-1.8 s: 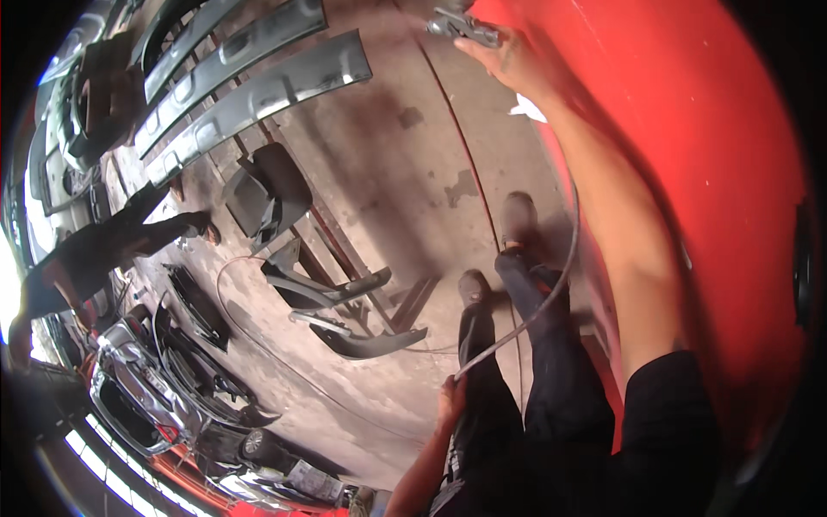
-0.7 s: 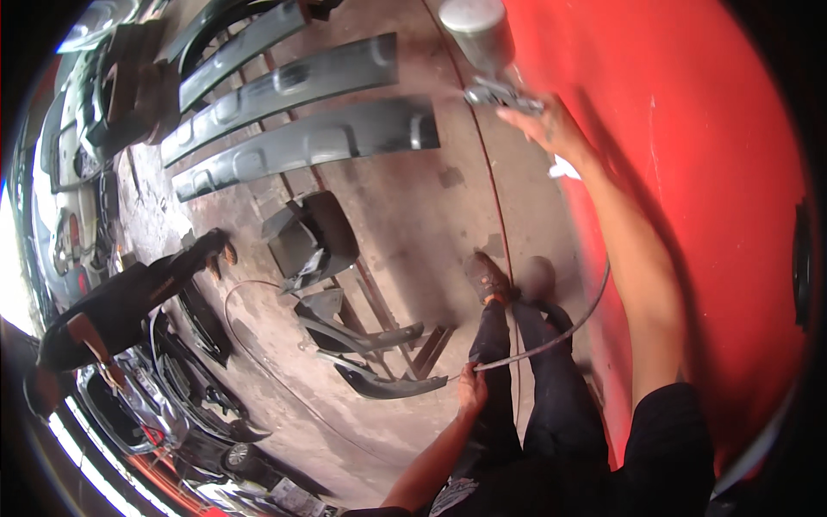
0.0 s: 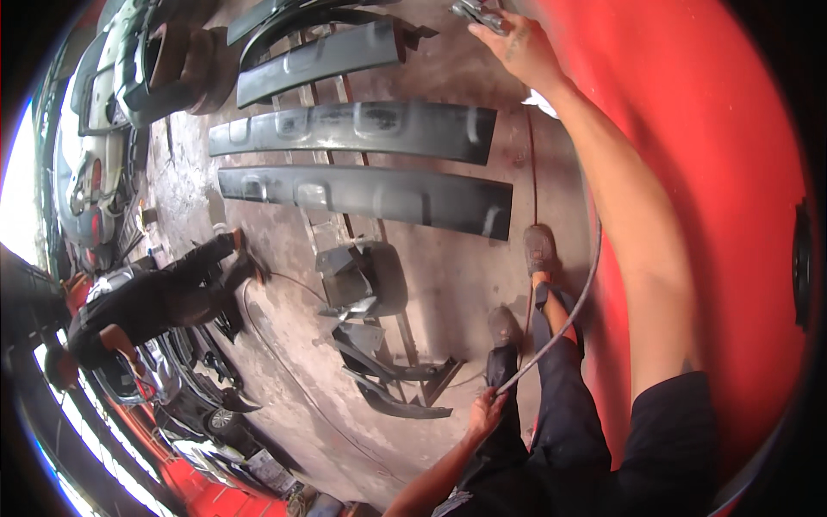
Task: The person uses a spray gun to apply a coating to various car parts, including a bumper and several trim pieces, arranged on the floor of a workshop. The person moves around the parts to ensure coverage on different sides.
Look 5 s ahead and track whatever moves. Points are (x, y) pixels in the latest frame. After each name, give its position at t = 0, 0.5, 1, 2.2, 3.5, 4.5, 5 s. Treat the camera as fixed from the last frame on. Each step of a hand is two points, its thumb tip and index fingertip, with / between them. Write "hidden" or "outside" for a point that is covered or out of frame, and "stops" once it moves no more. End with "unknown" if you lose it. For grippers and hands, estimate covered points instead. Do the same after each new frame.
metal spray gun with cup: (481, 13) (484, 35) (361, 74) outside outside (527, 150) (337, 113)
long air hose: (579, 310) (606, 313) (548, 356) (599, 197) (503, 155) (601, 416) (514, 331)
left hand: (503, 394)/(497, 390) (516, 398)/(509, 392) (503, 416)/(498, 408) (497, 371)/(490, 369) (504, 358)/(495, 354) (470, 424)/(471, 416) (453, 419)/(453, 411)
right hand: (472, 29)/(484, 20) (491, 64)/(500, 54) (369, 118)/(376, 106) outside (300, 4)/(318, 2) (546, 203)/(558, 195) (357, 134)/(374, 113)

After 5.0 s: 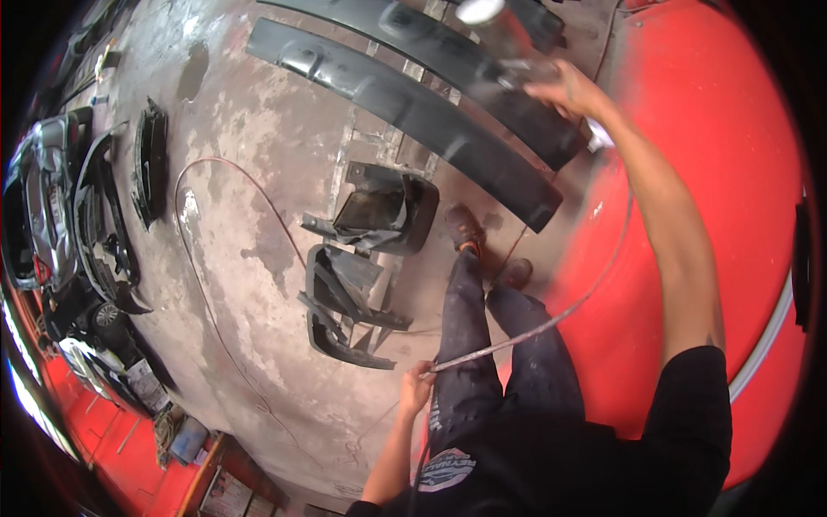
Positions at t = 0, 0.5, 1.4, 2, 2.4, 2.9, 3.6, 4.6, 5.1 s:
metal spray gun with cup: (512, 58) (423, 22) outside (461, 35) (540, 104) (618, 224) (407, 191) (552, 304) (524, 379)
long air hose: (569, 310) (549, 264) (514, 142) (505, 144) (614, 316) (581, 426) (425, 415) (438, 449) (411, 466)
left hand: (436, 375)/(434, 367) (441, 367)/(438, 361) (458, 340)/(451, 337) (453, 334)/(446, 330) (460, 365)/(457, 355) (429, 414)/(428, 408) (381, 428)/(384, 426) (372, 432)/(376, 430) (339, 462)/(335, 454)
right hand: (526, 91)/(535, 83) (446, 33)/(452, 32) outside outside (566, 136)/(566, 124) (605, 260)/(609, 249) (395, 224)/(408, 214) (523, 316)/(527, 313) (495, 383)/(496, 377)

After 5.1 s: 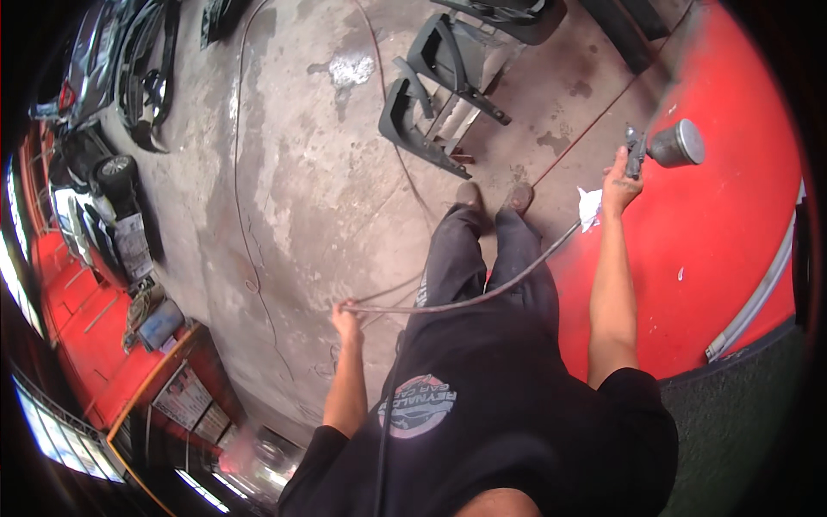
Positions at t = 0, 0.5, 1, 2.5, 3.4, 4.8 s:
metal spray gun with cup: (651, 149) (528, 96) (551, 49) outside hidden hidden
long air hose: (478, 300) (334, 255) (280, 167) outside hidden hidden
left hand: (350, 311)/(348, 298) (233, 261)/(234, 256) (196, 158)/(197, 147) unknown
right hand: (623, 148)/(616, 158) (491, 107)/(498, 116) (509, 41)/(514, 61) outside unknown

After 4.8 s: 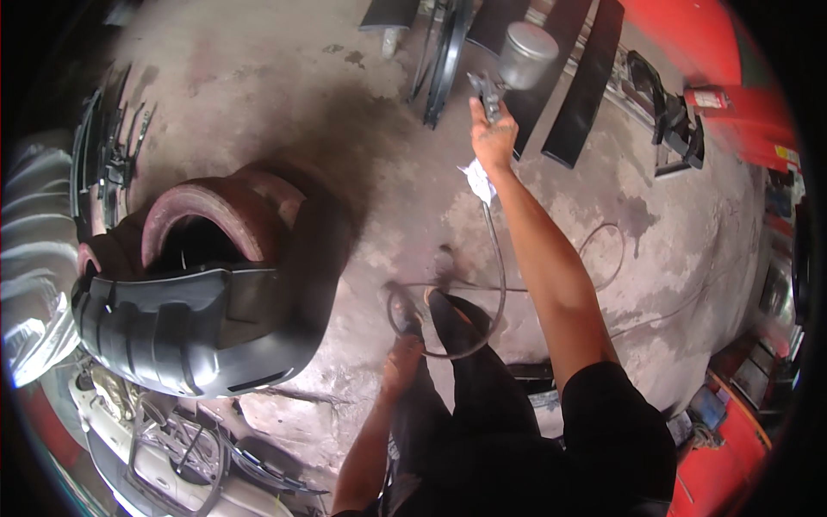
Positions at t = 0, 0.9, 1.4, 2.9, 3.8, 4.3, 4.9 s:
metal spray gun with cup: (501, 78) (461, 78) (550, 235) (583, 175) (489, 152) (482, 95) outside
long air hose: (488, 336) (441, 331) (437, 384) (327, 188) (231, 108) (231, 52) outside
left hand: (420, 347)/(417, 340) (383, 355)/(382, 351) (364, 363)/(366, 358) (282, 91)/(294, 97) (244, 45)/(260, 54) (239, 27)/(236, 30) outside
right hand: (472, 102)/(481, 103) (422, 97)/(434, 98) (518, 238)/(519, 241) (562, 149)/(559, 161) (466, 125)/(452, 137) (459, 68)/(456, 82) outside

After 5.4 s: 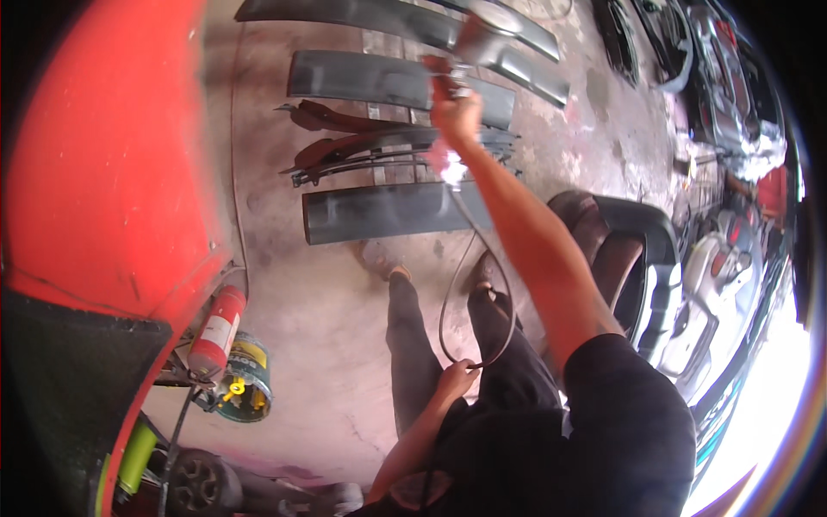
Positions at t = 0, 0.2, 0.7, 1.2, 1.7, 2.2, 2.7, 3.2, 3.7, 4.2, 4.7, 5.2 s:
metal spray gun with cup: (465, 59) (596, 138) (562, 200) (538, 256) (544, 235) (552, 229) (557, 185) (560, 193) (402, 112) (430, 105) (558, 124) (318, 68)
long air hose: (510, 310) (532, 329) (464, 347) (475, 347) (486, 333) (482, 318) (488, 315) (472, 325) (421, 309) (447, 309) (475, 289) (419, 283)
short dark gray trim panel: (398, 83) (398, 83) (398, 83) (419, 89) (424, 84) (452, 88) stops
curved black fender flare: (394, 131) (394, 131) (394, 131) (394, 131) (394, 131) (425, 138) (419, 145) (426, 143) (406, 136) stops
left hand: (480, 371)/(474, 366) (464, 385)/(460, 381) (441, 336)/(439, 328) (406, 114)/(405, 96) (397, 100)/(398, 85) (469, 149)/(459, 131) (439, 160)/(439, 144) (412, 168)/(425, 137) (391, 320)/(391, 302) (404, 366)/(393, 346) (436, 334)/(429, 303) (424, 333)/(415, 321)
right hand: (435, 82)/(433, 84) (570, 145)/(569, 157) (532, 206)/(526, 210) (512, 266)/(509, 264) (521, 243)/(512, 247) (528, 233)/(518, 240) (530, 192)/(526, 195) (534, 196)/(530, 198) (372, 150)/(377, 142) (401, 139)/(402, 137) (528, 131)/(526, 136) (302, 109)/(306, 95)

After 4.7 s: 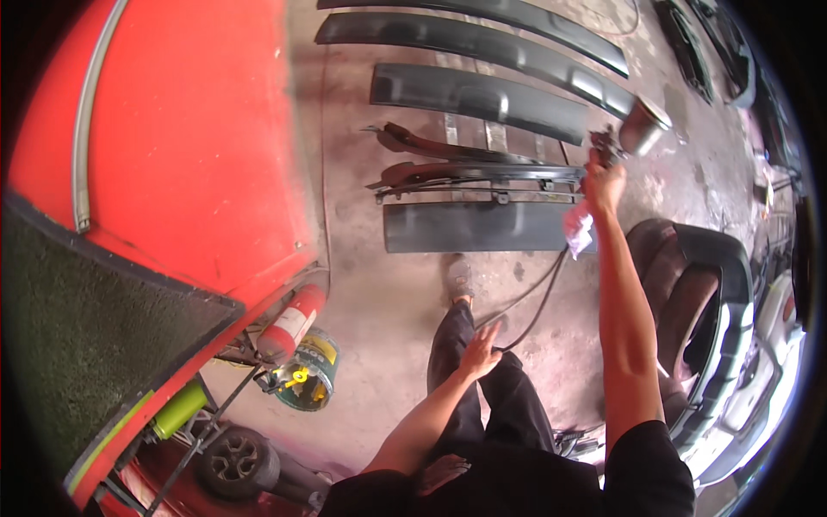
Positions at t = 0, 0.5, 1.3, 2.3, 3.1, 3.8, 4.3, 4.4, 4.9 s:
metal spray gun with cup: (620, 140) (384, 94) (519, 276) (625, 335) (504, 333) (638, 292) (635, 285) (635, 305) (500, 316)
long air hose: (539, 310) (480, 297) (500, 413) (498, 402) (463, 427) (598, 404) (621, 379) (619, 383) (565, 401)
left hand: (500, 354)/(497, 322) (488, 351)/(482, 339) outside outside (410, 445)/(405, 424) (440, 453)/(428, 435) (474, 459)/(460, 439) (470, 458)/(457, 438) (444, 441)/(430, 419)
right hand: (591, 149)/(591, 154) (372, 130)/(376, 118) (496, 303)/(506, 293) (598, 328)/(599, 328) (482, 350)/(487, 345) (627, 319)/(629, 308) (629, 314)/(630, 300) (628, 329)/(632, 316) (488, 345)/(493, 333)

